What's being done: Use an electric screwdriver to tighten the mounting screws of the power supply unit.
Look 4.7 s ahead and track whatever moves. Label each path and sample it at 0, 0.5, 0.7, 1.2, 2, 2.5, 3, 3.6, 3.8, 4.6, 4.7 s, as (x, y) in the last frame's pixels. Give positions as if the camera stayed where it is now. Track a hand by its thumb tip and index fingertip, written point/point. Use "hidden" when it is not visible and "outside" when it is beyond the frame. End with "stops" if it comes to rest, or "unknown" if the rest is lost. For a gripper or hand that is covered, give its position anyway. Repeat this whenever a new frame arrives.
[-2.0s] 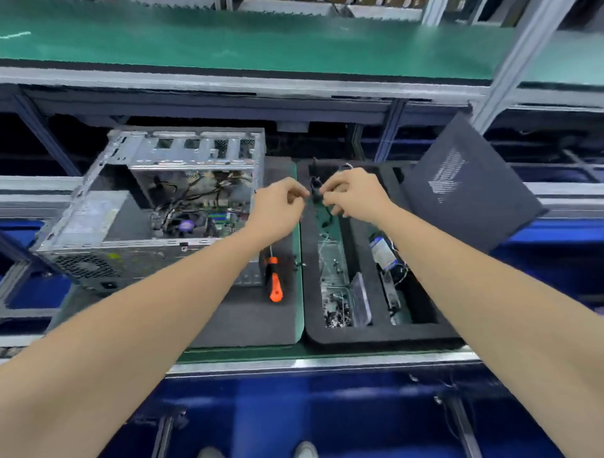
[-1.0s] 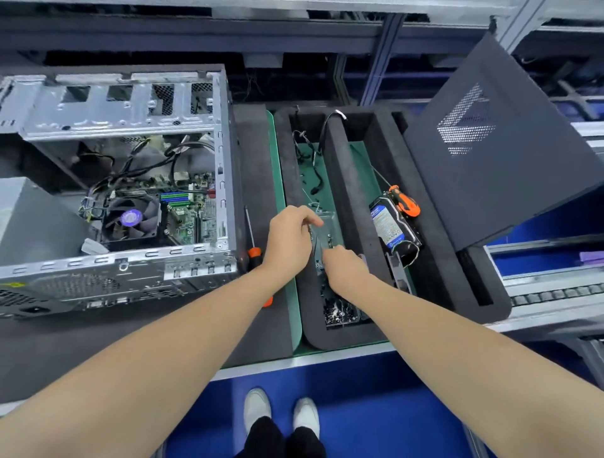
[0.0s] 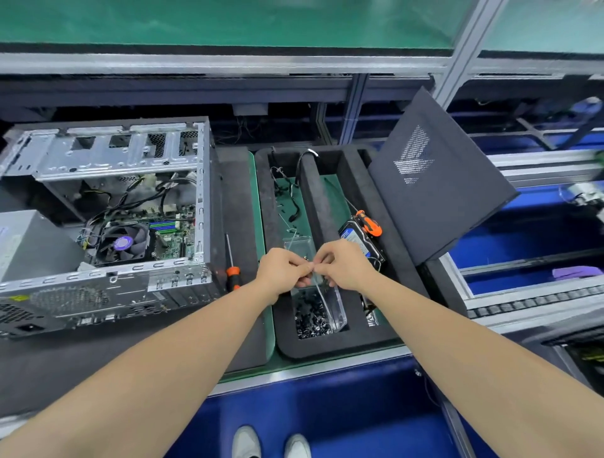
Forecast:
black corded electric screwdriver: hidden hidden hidden hidden hidden outside outside outside outside (25, 448) (14, 451)
left hand: (311, 267)/(311, 272) (302, 232)/(295, 230) (249, 196)/(245, 194) outside outside outside outside outside outside (2, 322)/(13, 321) outside/(11, 316)
right hand: (316, 267)/(318, 267) (315, 221)/(308, 220) (262, 188)/(252, 188) outside outside outside outside outside outside outside/(4, 388) outside

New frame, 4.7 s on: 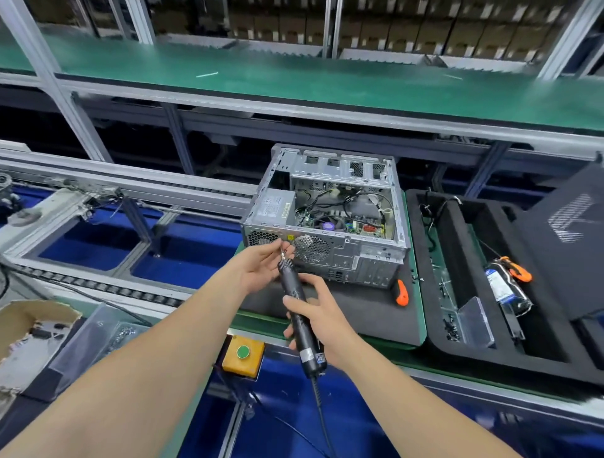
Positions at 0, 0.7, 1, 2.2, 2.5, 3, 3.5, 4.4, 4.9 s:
black corded electric screwdriver: (299, 316) (283, 310) (280, 308) (276, 302) (269, 300) (268, 301) (275, 317) (463, 319) (516, 308)
left hand: (284, 245)/(288, 247) (284, 242)/(287, 242) (283, 243)/(285, 241) (278, 189)/(279, 188) (294, 204)/(298, 193) (291, 200)/(296, 189) (266, 199)/(282, 192) (428, 283)/(439, 282) (446, 310)/(452, 312)
right hand: (281, 302)/(293, 278) (266, 292)/(281, 272) (262, 290)/(280, 270) (275, 290)/(256, 289) (280, 282)/(249, 293) (277, 278)/(254, 287) (264, 301)/(262, 309) (448, 315)/(448, 317) (502, 302)/(495, 298)

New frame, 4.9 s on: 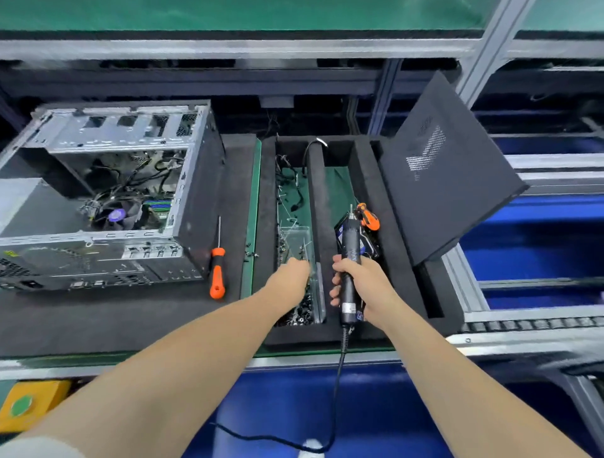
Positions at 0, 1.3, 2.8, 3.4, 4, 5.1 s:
black corded electric screwdriver: (350, 269) (275, 251) outside outside outside outside
left hand: (290, 283)/(298, 283) (249, 175)/(251, 170) outside outside outside outside
right hand: (333, 266)/(332, 260) (266, 223)/(246, 243) outside outside outside outside

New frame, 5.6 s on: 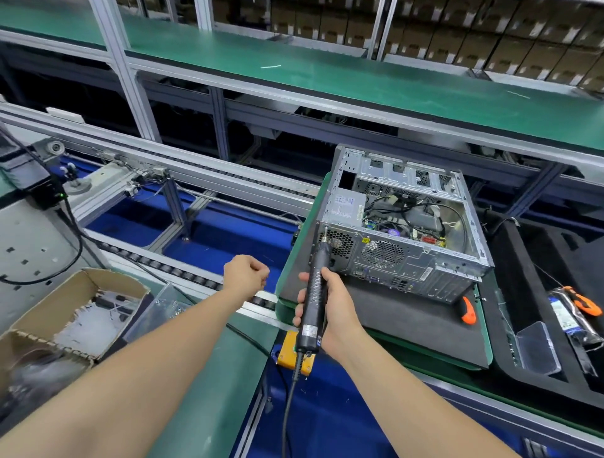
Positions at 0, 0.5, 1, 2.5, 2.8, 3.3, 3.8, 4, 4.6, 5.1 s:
black corded electric screwdriver: (314, 297) (311, 294) (320, 295) (329, 314) (429, 335) (589, 348) (590, 349) (590, 348) (596, 321) (558, 311)
left hand: (261, 275)/(266, 279) (219, 372)/(218, 360) (299, 209)/(303, 212) (344, 195)/(350, 190) (434, 212)/(443, 214) (526, 328)/(526, 333) (507, 337)/(508, 339) (514, 341)/(516, 343) (558, 278)/(564, 280) (526, 224)/(526, 230)
right hand: (316, 271)/(297, 280) (312, 271)/(293, 280) (322, 272)/(302, 282) (336, 279)/(313, 295) (446, 309)/(419, 314) (593, 320)/(565, 334) (592, 321)/(565, 330) (592, 322)/(566, 329) outside/(572, 301) (559, 279)/(532, 297)

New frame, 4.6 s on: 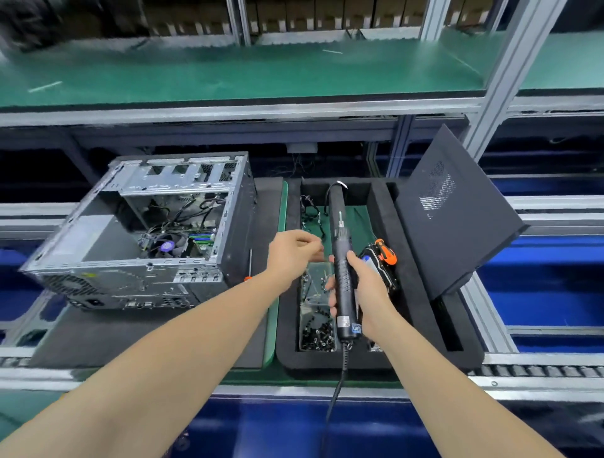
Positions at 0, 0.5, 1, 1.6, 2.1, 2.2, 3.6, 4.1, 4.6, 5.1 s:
black corded electric screwdriver: (344, 283) (251, 300) (99, 367) (32, 418) (64, 412) (71, 409) (87, 386) (87, 385) (61, 397) (47, 399)
left hand: (317, 246)/(321, 247) (208, 212)/(222, 216) (63, 272)/(70, 280) (31, 311)/(45, 317) (62, 311)/(83, 319) (70, 313)/(88, 318) (106, 324)/(102, 319) (109, 325)/(113, 317) (91, 323)/(93, 321) (76, 312)/(87, 314)
right hand: (343, 254)/(328, 267) (233, 268)/(235, 289) (74, 335)/(86, 349) (9, 384)/(25, 392) (47, 378)/(57, 389) (54, 375)/(64, 388) (83, 354)/(85, 375) (82, 352)/(90, 367) (56, 375)/(63, 379) (38, 376)/(48, 380)

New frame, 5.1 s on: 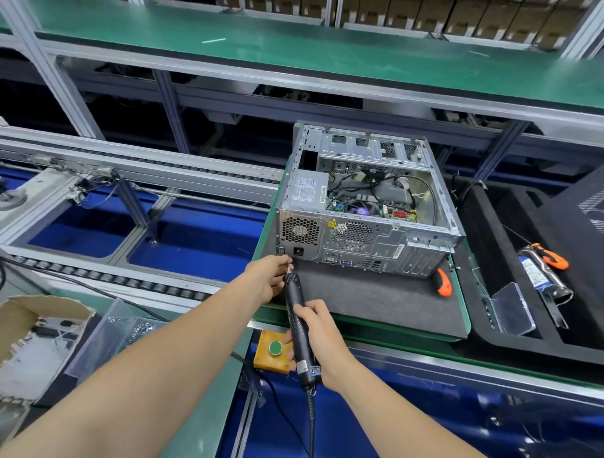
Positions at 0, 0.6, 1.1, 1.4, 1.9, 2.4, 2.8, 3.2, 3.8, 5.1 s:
black corded electric screwdriver: (300, 329) (289, 319) (282, 316) (280, 315) (273, 316) (340, 324) (510, 301) (583, 299) (565, 296) (579, 285)
left hand: (288, 258)/(292, 262) (280, 259)/(286, 256) (260, 240)/(266, 247) (304, 197)/(312, 185) (300, 200)/(312, 187) (329, 200)/(341, 189) (481, 250)/(497, 251) (499, 305)/(499, 308) (479, 309)/(490, 308) (535, 221)/(528, 218)
right hand: (293, 308)/(296, 313) (282, 299)/(287, 304) (272, 296)/(272, 306) (265, 297)/(271, 304) (257, 301)/(267, 298) (326, 316)/(327, 313) (497, 287)/(497, 287) (567, 290)/(571, 293) (555, 288)/(548, 289) (566, 273)/(551, 272)

